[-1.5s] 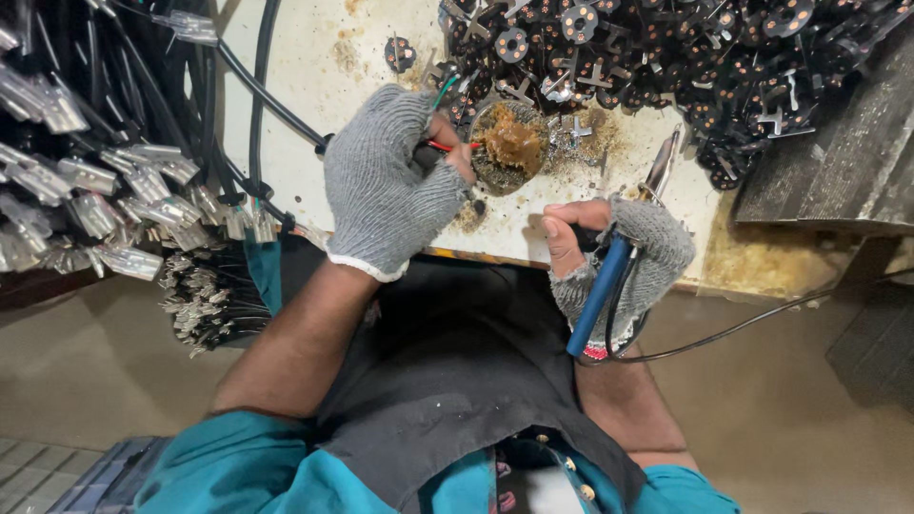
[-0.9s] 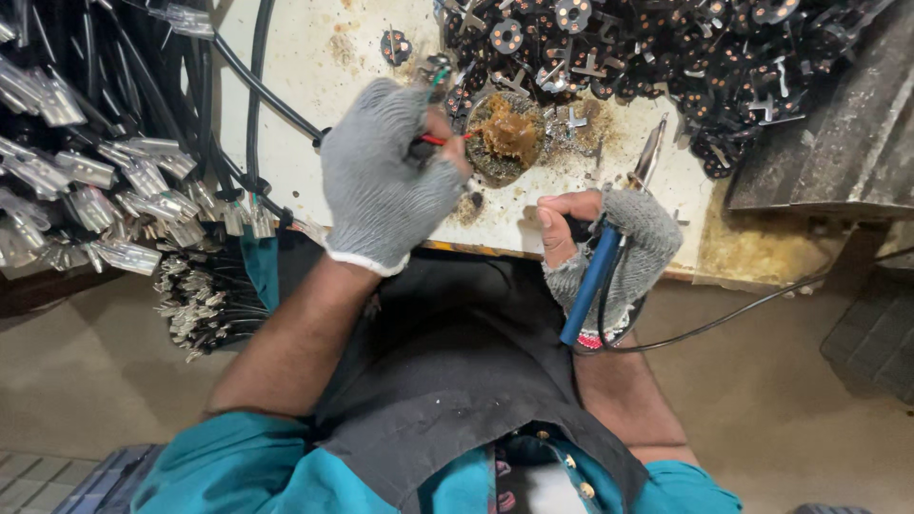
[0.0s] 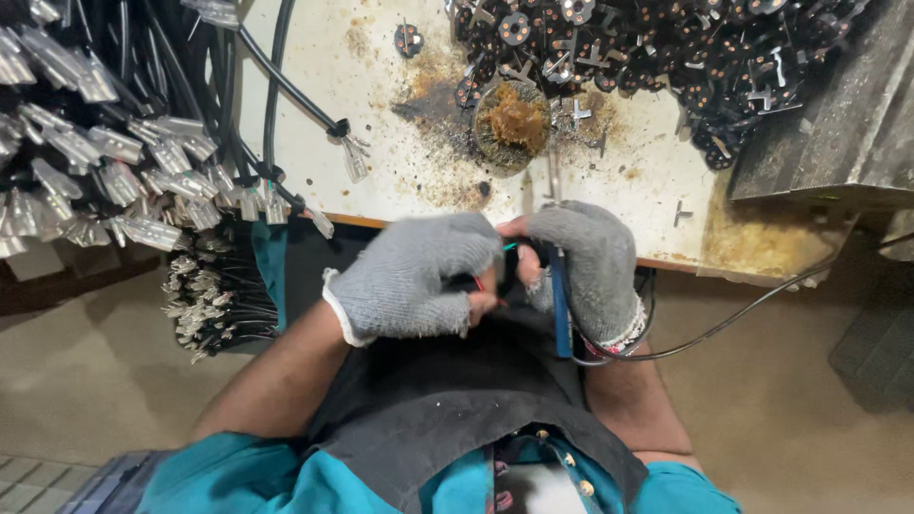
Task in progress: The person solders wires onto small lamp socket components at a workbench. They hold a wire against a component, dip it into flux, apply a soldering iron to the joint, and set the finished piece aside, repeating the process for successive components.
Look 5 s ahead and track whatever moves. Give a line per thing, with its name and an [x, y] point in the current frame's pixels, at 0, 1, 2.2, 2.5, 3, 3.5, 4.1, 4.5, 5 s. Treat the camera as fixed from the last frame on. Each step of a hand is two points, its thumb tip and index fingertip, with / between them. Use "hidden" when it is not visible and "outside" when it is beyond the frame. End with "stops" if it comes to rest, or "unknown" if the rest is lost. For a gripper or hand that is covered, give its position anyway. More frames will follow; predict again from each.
blue-handled soldering iron: [558, 271] [555, 254] [545, 312] [539, 313] [553, 304] [535, 312] [560, 292] [581, 247] [664, 160]
black cable with socket disc: [478, 274] [480, 220] [485, 203] [482, 203] [480, 204] [478, 203] [475, 206] [471, 206] [479, 209]
left hand: [491, 309]/[479, 290] [487, 231]/[475, 215] [481, 229]/[473, 199] [483, 220]/[470, 203] [480, 217]/[468, 201] [477, 213]/[466, 198] [474, 208]/[465, 195] [468, 208]/[459, 196] [479, 213]/[469, 198]
right hand: [516, 246]/[509, 230] [501, 239]/[511, 205] [512, 296]/[518, 277] [511, 294]/[513, 277] [522, 281]/[529, 267] [503, 295]/[507, 288] [525, 256]/[536, 245] [547, 262]/[580, 208] [600, 115]/[655, 99]

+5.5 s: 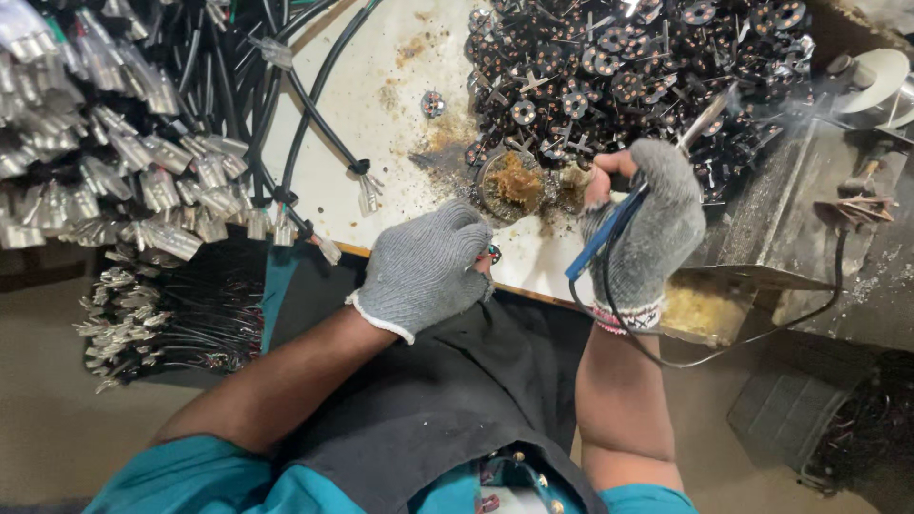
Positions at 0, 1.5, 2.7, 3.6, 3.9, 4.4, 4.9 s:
blue-handled soldering iron: [636, 200] [576, 293] [561, 283] [592, 294] [584, 290] [552, 282] [549, 287]
black cable with red and green wires: [320, 123] [320, 123] [320, 123] [320, 123] [320, 123] [353, 154] [357, 235]
round black socket disc: hidden [532, 273] [532, 239] [538, 242] [540, 244] [513, 245] [506, 250]
left hand: [484, 260]/[480, 245] [488, 261]/[487, 244] [490, 264]/[485, 250] [438, 282]/[443, 264] [589, 106]/[617, 65] [364, 164]/[348, 131] [360, 221]/[349, 207]
right hand: [611, 154]/[647, 140] [538, 276]/[564, 250] [527, 253]/[541, 247] [530, 258]/[567, 231] [568, 253]/[579, 245] [525, 245]/[521, 239] [500, 261]/[530, 259]

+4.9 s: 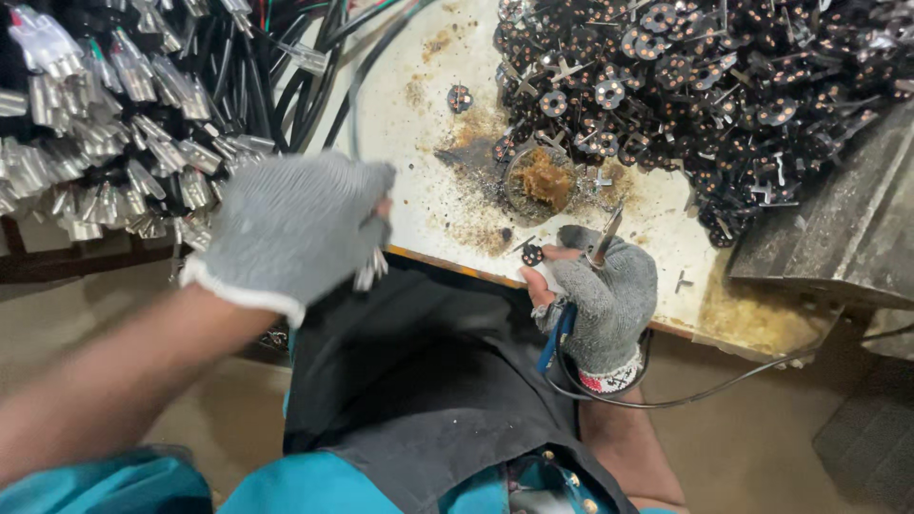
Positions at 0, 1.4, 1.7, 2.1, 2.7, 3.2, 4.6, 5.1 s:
blue-handled soldering iron: [574, 297] [623, 373] [611, 369] [609, 360] [606, 350] [597, 342] [606, 290] [595, 292]
black cable with red and green wires: [374, 236] [512, 329] [511, 333] [503, 331] [491, 319] [492, 316] [479, 184] [479, 195]
left hand: [377, 221]/[366, 207] [501, 337]/[502, 324] [494, 341]/[496, 332] [496, 342]/[498, 316] [501, 335]/[491, 318] [503, 335]/[493, 315] [506, 196]/[488, 184] [506, 208]/[487, 193]
right hand: [523, 267]/[553, 266] [535, 329]/[552, 331] [539, 332]/[553, 336] [532, 331]/[544, 334] [527, 334]/[541, 319] [525, 321]/[531, 316] [555, 261]/[562, 258] [550, 259]/[560, 257]

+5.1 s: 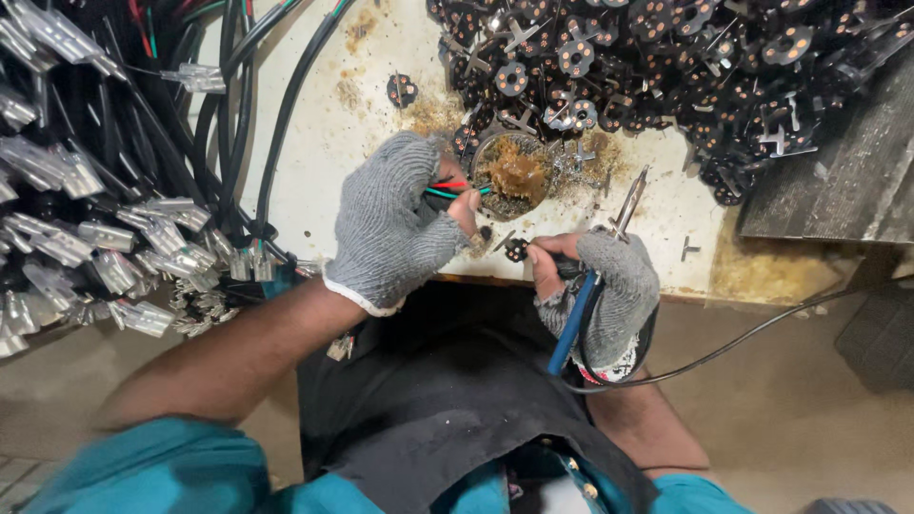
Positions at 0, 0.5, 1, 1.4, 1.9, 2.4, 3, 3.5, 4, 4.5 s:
blue-handled soldering iron: [590, 278] [579, 284] [563, 291] [581, 323] [586, 347] [580, 345] [570, 343] stops
black cable with red and green wires: [446, 191] [456, 191] [452, 236] [488, 268] [494, 263] [499, 258] stops
left hand: [477, 203]/[452, 190] [484, 198]/[460, 186] [477, 244]/[464, 232] [495, 278]/[486, 261] [497, 280]/[489, 260] [497, 272]/[484, 259] [499, 274]/[484, 254] [503, 275]/[485, 255] [505, 279]/[488, 257] [505, 280]/[491, 250]
right hand: [536, 247]/[546, 245] [524, 267]/[537, 240] [504, 267]/[525, 252] [546, 348]/[568, 273] [553, 322]/[557, 311] [545, 318]/[550, 299] [538, 321]/[536, 304] [544, 325]/[549, 304] stops

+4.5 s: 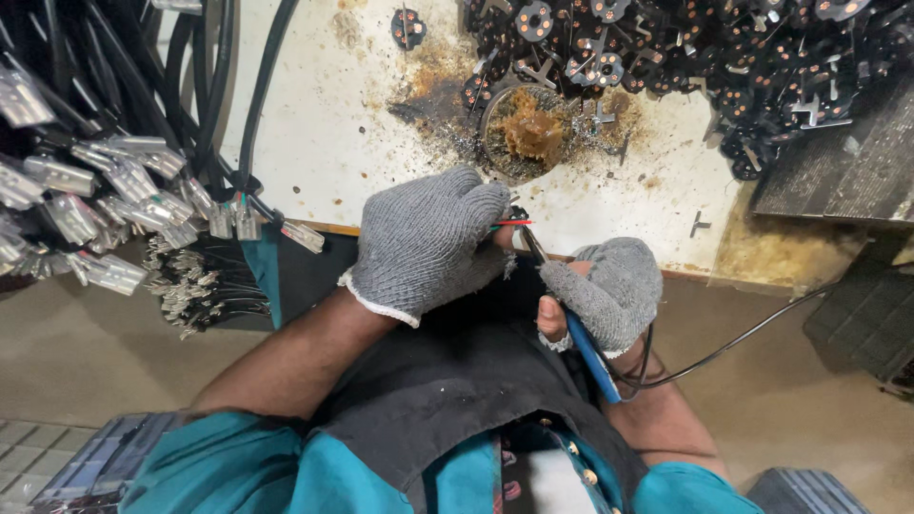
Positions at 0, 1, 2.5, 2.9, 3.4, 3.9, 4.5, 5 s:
blue-handled soldering iron: [570, 316] [594, 244] [609, 297] [612, 289] [659, 258] [640, 262] [629, 263] [629, 300]
black cable with red and green wires: [504, 223] [504, 223] [489, 269] [491, 274] [442, 168] [451, 140] [445, 183] [507, 289]
round black socket disc: [516, 216] [517, 216] [480, 192] [467, 192] [426, 72] [440, 55] [420, 77] [541, 251]
left hand: [505, 248]/[493, 215] [500, 241]/[496, 209] [497, 289]/[490, 273] [504, 290]/[492, 274] [483, 176]/[457, 174] [492, 148]/[465, 141] [485, 178]/[463, 180] [506, 317]/[493, 313]
right hand: [537, 297]/[544, 277] [539, 229]/[576, 205] [525, 281]/[533, 278] [526, 284]/[536, 276] [586, 215]/[645, 216] [570, 200]/[581, 207] [561, 214]/[578, 209] [535, 268]/[560, 231]

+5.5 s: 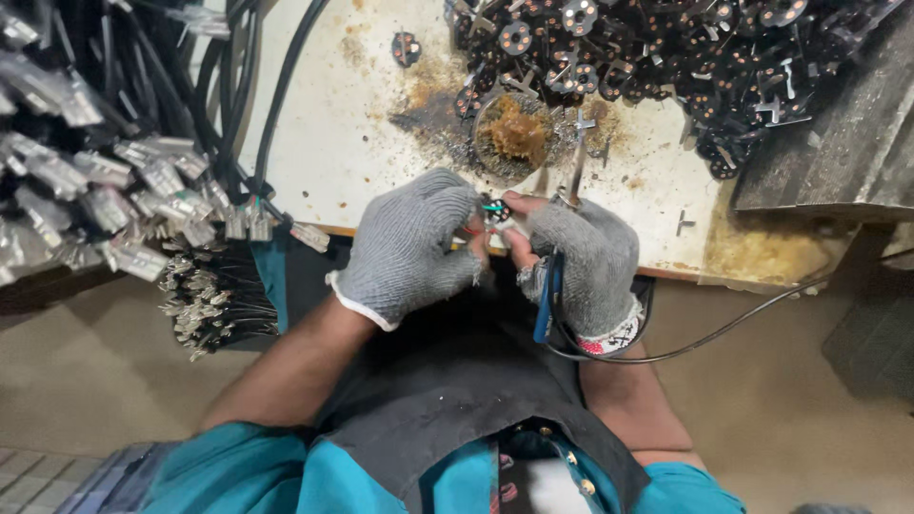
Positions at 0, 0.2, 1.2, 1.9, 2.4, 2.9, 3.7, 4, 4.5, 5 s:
blue-handled soldering iron: [556, 257] [568, 254] [555, 260] [568, 310] [557, 317] [566, 314] [558, 318] [563, 314] [688, 166] [674, 84]
black cable with red and green wires: [476, 228] [478, 223] [481, 223] [492, 216] stops
left hand: [482, 249]/[470, 230] [483, 241]/[470, 225] [490, 228]/[476, 215] [490, 230]/[479, 213] [492, 232]/[478, 217] [495, 226]/[482, 213] stops
right hand: [510, 227]/[512, 199] [506, 236]/[526, 197] [509, 237]/[518, 229] [529, 295]/[538, 271] [523, 290]/[523, 275] [531, 289]/[537, 269] [523, 297]/[525, 278] [527, 294]/[535, 275] [636, 123]/[694, 100] [633, 68]/[688, 28]

